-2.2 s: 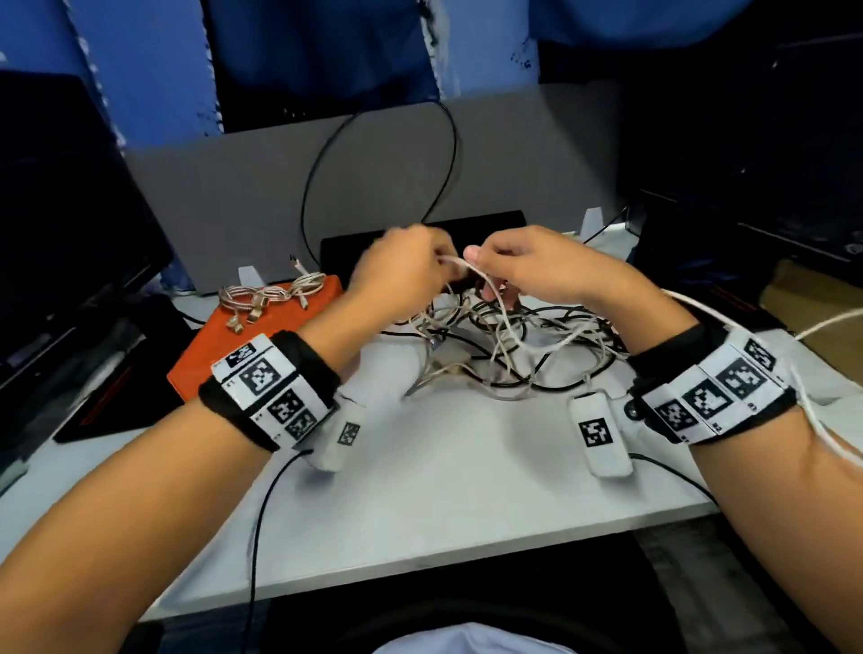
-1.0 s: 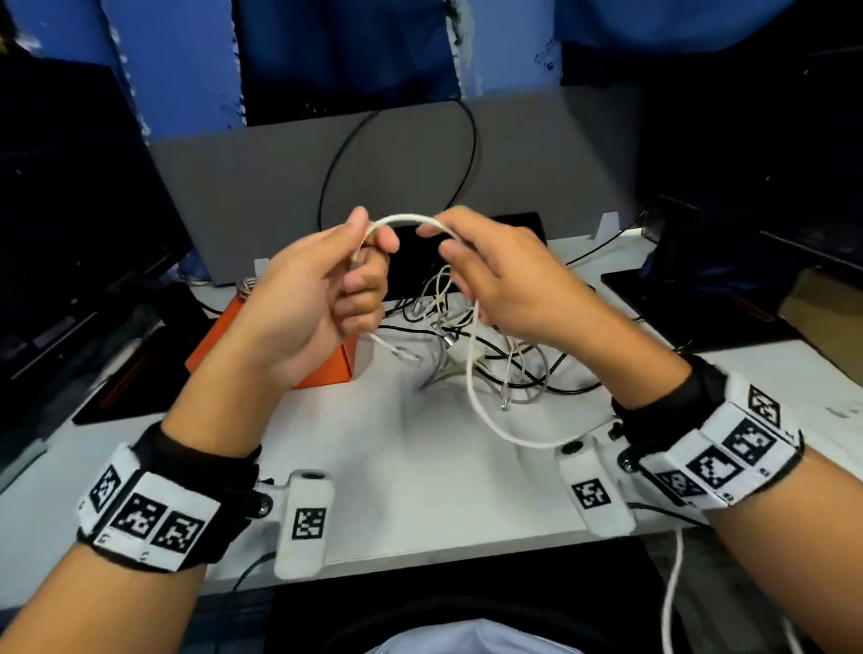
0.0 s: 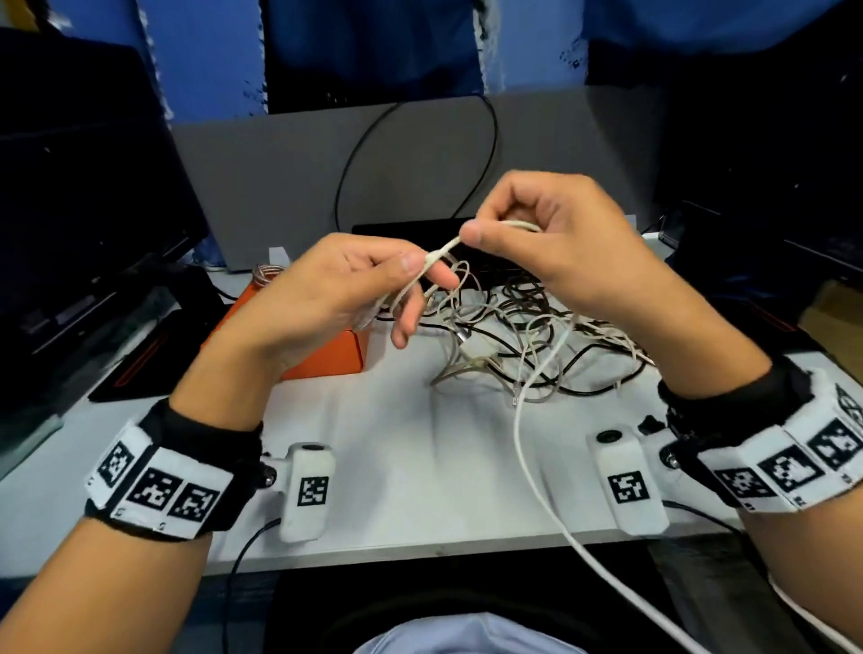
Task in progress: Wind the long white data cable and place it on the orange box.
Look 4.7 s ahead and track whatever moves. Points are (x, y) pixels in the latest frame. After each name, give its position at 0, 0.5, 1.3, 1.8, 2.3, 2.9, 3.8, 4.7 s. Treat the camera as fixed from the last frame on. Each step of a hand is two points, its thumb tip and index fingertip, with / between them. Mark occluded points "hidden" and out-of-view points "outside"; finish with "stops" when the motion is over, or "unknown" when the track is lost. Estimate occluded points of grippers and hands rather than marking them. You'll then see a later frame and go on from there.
long white network cable: (452, 245) (447, 216) (439, 214) (466, 195) (393, 298) (448, 148) (394, 214) (417, 161)
left hand: (422, 259)/(447, 288) (418, 241)/(452, 258) (322, 187)/(347, 195) (414, 254)/(430, 275) (349, 180)/(387, 177) (333, 182)/(354, 174) (336, 242)/(367, 268) (358, 226)/(379, 239)
right hand: (466, 226)/(482, 244) (481, 196)/(463, 219) (476, 249)/(435, 239) (516, 154)/(503, 175) (391, 350)/(376, 338) (451, 251)/(424, 259) (530, 247)/(518, 268) (458, 186)/(437, 150)

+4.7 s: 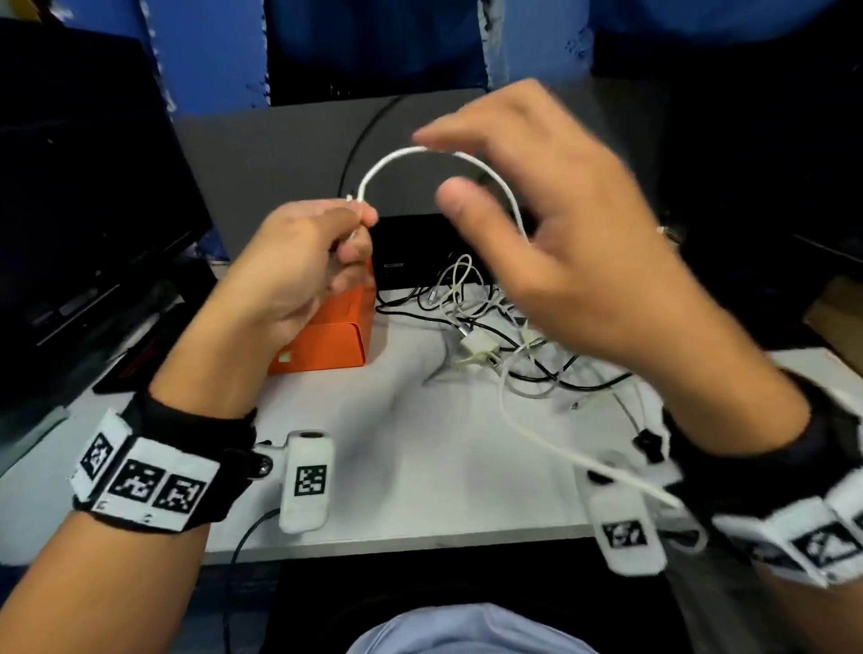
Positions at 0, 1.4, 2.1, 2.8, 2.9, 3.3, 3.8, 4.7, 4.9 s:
long white network cable: (418, 151) (468, 260) (372, 249) (342, 173) (337, 166) (311, 180) (382, 239) (349, 183) (347, 209)
left hand: (359, 218)/(380, 230) (426, 201)/(443, 238) (357, 165)/(388, 150) (301, 166)/(308, 183) (289, 158)/(300, 157) (257, 144)/(294, 124) (400, 252)/(434, 266) (302, 160)/(327, 131) (324, 165)/(359, 155)
right hand: (459, 176)/(438, 140) (459, 183)/(464, 238) (382, 395)/(369, 397) (530, 248)/(502, 269) (534, 207)/(503, 231) (438, 292)/(407, 301) (445, 304)/(446, 338) (461, 247)/(440, 259) (418, 351)/(398, 342)

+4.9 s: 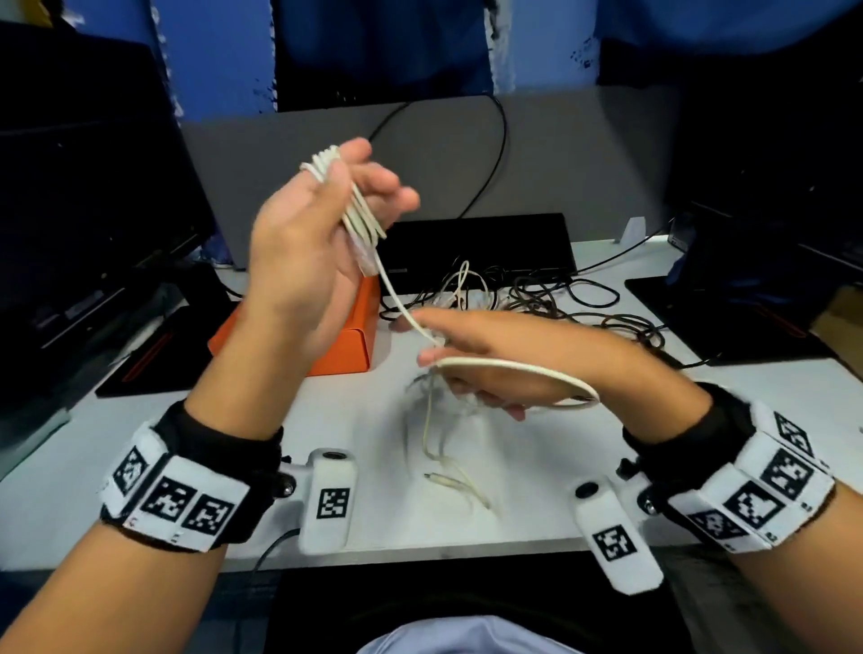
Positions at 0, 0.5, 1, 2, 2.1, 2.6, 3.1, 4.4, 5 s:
long white network cable: (357, 216) (424, 298) (382, 236) (440, 262) (430, 264) (382, 229) (444, 263) (479, 258) (455, 264)
left hand: (336, 171)/(370, 163) (420, 306)/(432, 340) (364, 233)/(364, 256) (409, 228)/(464, 240) (403, 220)/(467, 222) (416, 242)/(421, 291) (425, 245)/(440, 269) (446, 241)/(471, 274) (436, 230)/(433, 267)
right hand: (426, 359)/(405, 350) (488, 305)/(458, 309) (541, 214)/(523, 222) (479, 230)/(450, 221) (479, 244)/(441, 219) (424, 330)/(417, 346) (467, 229)/(437, 243) (510, 187)/(474, 212) (479, 209)/(445, 247)

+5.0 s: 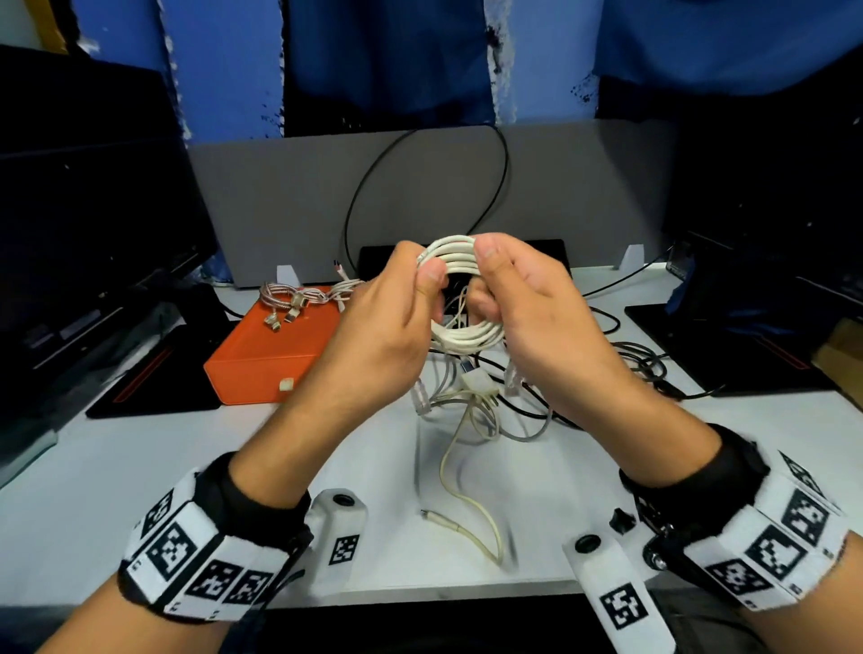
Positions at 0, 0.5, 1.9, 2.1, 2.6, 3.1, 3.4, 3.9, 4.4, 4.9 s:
long white network cable: (458, 294) (449, 304) (446, 295) (475, 275) (445, 261) (433, 261) (462, 251) (454, 255) (429, 254) (426, 247)
left hand: (440, 260)/(436, 296) (435, 265)/(425, 291) (429, 313)/(473, 264) (448, 269)/(463, 276) (414, 239)/(415, 273) (399, 236)/(399, 267) (429, 247)/(427, 282) (428, 246)/(424, 272) (397, 238)/(401, 264) (394, 248)/(408, 262)
right hand: (484, 240)/(448, 277) (460, 267)/(471, 307) (460, 264)/(473, 306) (488, 234)/(500, 280) (494, 259)/(477, 282) (505, 273)/(501, 302) (506, 239)/(491, 265) (496, 217)/(479, 287) (467, 308)/(443, 311) (463, 285)/(442, 289)

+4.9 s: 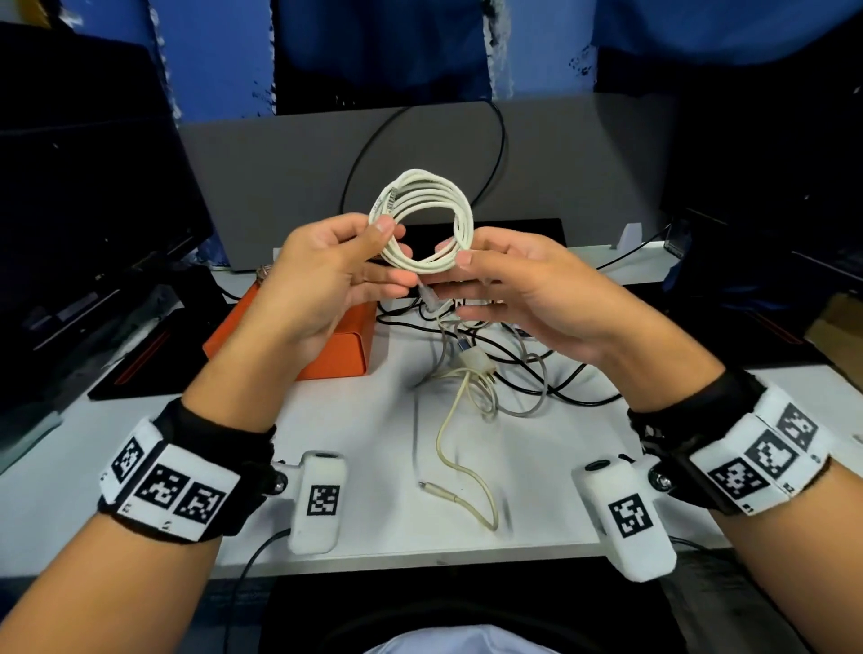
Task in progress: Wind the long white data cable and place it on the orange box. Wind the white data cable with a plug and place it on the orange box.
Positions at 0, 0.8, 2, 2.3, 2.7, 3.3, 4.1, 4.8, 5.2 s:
long white network cable: (421, 222) (325, 202) (316, 257) (312, 280) stops
off-white data cable: (443, 426) (443, 425) (446, 286) (455, 256) (409, 159) (479, 261) (473, 216) (421, 281) (445, 244)
left hand: (389, 224)/(403, 239) (312, 189)/(310, 209) (412, 205)/(415, 222) (442, 278)/(454, 298) (252, 130)/(288, 167) (454, 235)/(428, 295) (432, 228)/(438, 279) (411, 207)/(439, 228) (425, 237)/(462, 264)
right hand: (458, 261)/(437, 266) (452, 323)/(456, 343) (471, 267)/(478, 285) (481, 234)/(490, 255) (533, 208)/(552, 237) (442, 274)/(438, 282) (489, 218)/(469, 240) (458, 294)/(458, 310) (468, 235)/(468, 276)

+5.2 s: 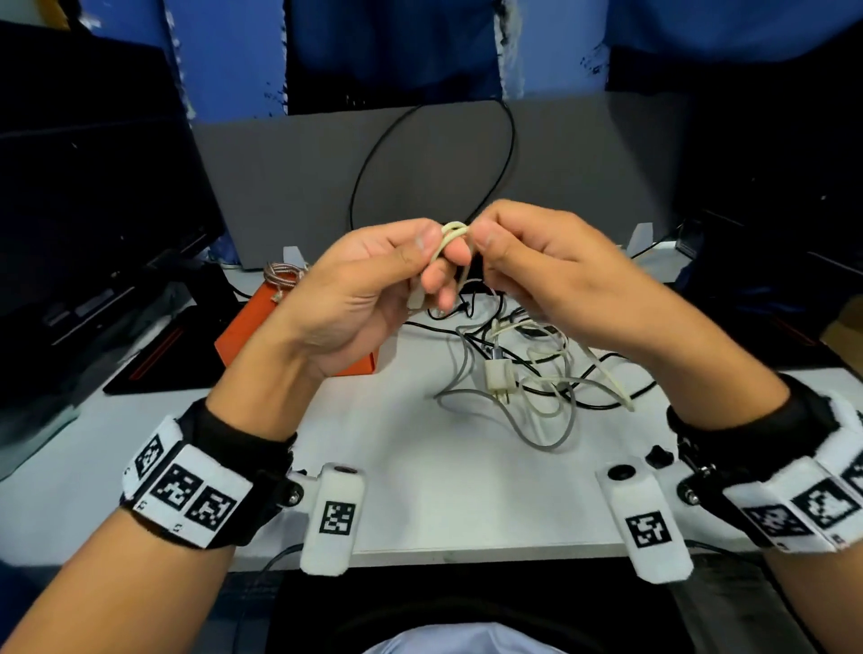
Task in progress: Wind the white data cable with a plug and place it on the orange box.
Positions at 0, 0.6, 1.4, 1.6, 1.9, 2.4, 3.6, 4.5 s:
off-white data cable: (456, 243) (475, 267) (410, 252) (460, 268) (464, 258) (473, 286) (448, 249) (427, 213)
left hand: (435, 235)/(472, 262) (448, 237)/(480, 263) (377, 192)/(413, 191) (451, 249)/(475, 266) (441, 240)/(477, 260) (442, 250)/(462, 281) (435, 236)/(478, 274) (405, 192)/(446, 208)
right hand: (478, 234)/(478, 274) (481, 222)/(492, 259) (430, 334)/(411, 342) (469, 248)/(481, 275) (472, 212)/(479, 228) (462, 228)/(482, 284) (472, 232)/(452, 232) (481, 227)/(439, 219)

